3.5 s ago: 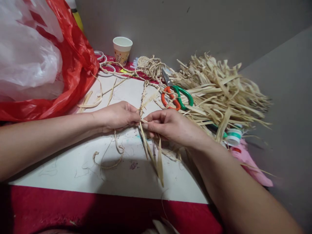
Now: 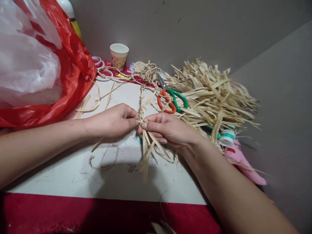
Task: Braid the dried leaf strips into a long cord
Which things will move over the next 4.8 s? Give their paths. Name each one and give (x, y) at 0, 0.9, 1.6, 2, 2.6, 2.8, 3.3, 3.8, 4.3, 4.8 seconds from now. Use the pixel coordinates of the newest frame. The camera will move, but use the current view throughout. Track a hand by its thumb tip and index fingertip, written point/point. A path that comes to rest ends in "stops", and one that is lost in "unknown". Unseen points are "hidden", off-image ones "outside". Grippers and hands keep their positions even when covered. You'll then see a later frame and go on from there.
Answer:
left hand: (142, 126)/(142, 134) (139, 125)/(135, 131) (144, 121)/(139, 128) (148, 120)/(145, 129) (142, 124)/(137, 132) (140, 124)/(130, 134) (128, 139)/(128, 140) (149, 168)/(142, 176) (143, 125)/(135, 130) (139, 126)/(133, 133)
right hand: (140, 127)/(142, 133) (145, 126)/(147, 138) (135, 149)/(149, 164) (144, 110)/(144, 124) (140, 125)/(152, 132) (140, 125)/(144, 134) (137, 123)/(151, 133) (138, 123)/(142, 133) (139, 125)/(145, 133) (138, 133)/(140, 138)

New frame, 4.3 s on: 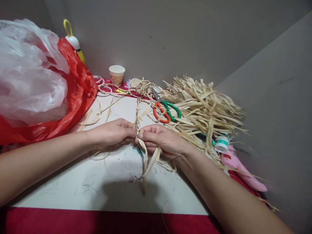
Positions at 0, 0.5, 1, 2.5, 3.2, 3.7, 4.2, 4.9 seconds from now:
left hand: (141, 137)/(133, 141) (138, 137)/(132, 144) (135, 139)/(129, 142) (141, 135)/(135, 139) (133, 140)/(129, 145) (129, 156)/(132, 153) (138, 157)/(128, 159) (135, 139)/(131, 145)
right hand: (137, 137)/(143, 144) (137, 144)/(139, 149) (141, 142)/(147, 148) (138, 146)/(140, 148) (136, 139)/(145, 146) (136, 138)/(147, 150) (134, 137)/(138, 146) (135, 141)/(137, 149)

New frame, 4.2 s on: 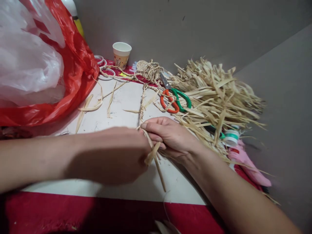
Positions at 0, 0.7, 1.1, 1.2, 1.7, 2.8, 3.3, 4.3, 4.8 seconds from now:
left hand: (143, 147)/(133, 149) (140, 128)/(135, 134) (143, 130)/(139, 135) (142, 130)/(138, 135) (140, 132)/(134, 136) (147, 130)/(140, 133) (147, 133)/(139, 136) (144, 135)/(137, 138) (148, 133)/(138, 137)
right hand: (140, 125)/(143, 136) (140, 130)/(141, 139) (142, 131)/(149, 143) (143, 132)/(151, 143) (143, 138)/(151, 148) (143, 120)/(149, 126) (142, 115)/(147, 124) outside unknown

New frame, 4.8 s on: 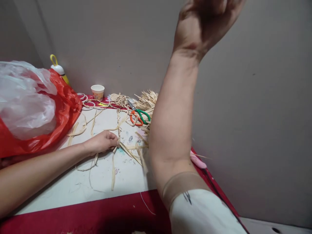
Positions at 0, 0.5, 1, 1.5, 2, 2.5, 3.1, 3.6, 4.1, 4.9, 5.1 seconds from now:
short dried leaf strip: (141, 159) (141, 159) (137, 162) (138, 153) hidden hidden hidden hidden hidden hidden hidden
long dried leaf strip: hidden hidden hidden hidden hidden hidden hidden (168, 82) (174, 99) (182, 75) (181, 77)
right hand: outside (111, 63)/(121, 78) (134, 142)/(138, 144) (143, 132)/(147, 133) (158, 119)/(160, 108) (157, 108)/(157, 101) (175, 97)/(173, 99) (168, 86)/(167, 87) (176, 100)/(171, 97) (179, 78)/(177, 79) (181, 79)/(181, 79)

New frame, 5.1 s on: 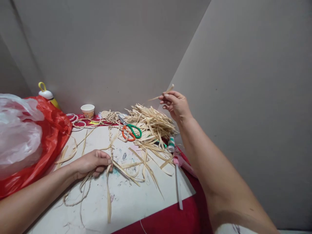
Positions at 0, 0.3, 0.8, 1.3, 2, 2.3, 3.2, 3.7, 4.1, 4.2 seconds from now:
long dried leaf strip: (162, 96) (143, 163) (143, 163) (145, 176) (137, 196) (137, 208) (134, 183) stops
right hand: (163, 97)/(163, 97) (146, 153)/(136, 152) (118, 144)/(120, 144) (121, 156)/(123, 155) (117, 171)/(123, 180) (116, 175)/(121, 185) (119, 167)/(122, 168) (121, 165)/(121, 167) (117, 166)/(118, 167) (117, 165)/(119, 166)

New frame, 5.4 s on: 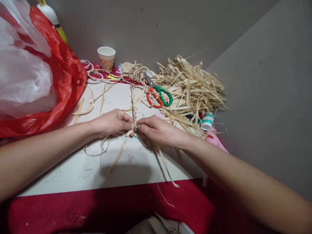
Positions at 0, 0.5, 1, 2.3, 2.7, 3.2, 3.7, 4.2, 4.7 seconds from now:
long dried leaf strip: (161, 156) (170, 151) (165, 153) (157, 162) (158, 157) (158, 156) (161, 157) (168, 161) (156, 167)
left hand: (138, 127)/(135, 134) (138, 128)/(135, 134) (132, 127)/(130, 134) unknown
right hand: (141, 128)/(142, 136) (136, 128)/(141, 136) (136, 129)/(143, 133) (133, 128)/(133, 134) (135, 129)/(139, 133) (136, 131)/(138, 135) (138, 131)/(139, 133) (135, 130)/(139, 136) (134, 132)/(135, 140)

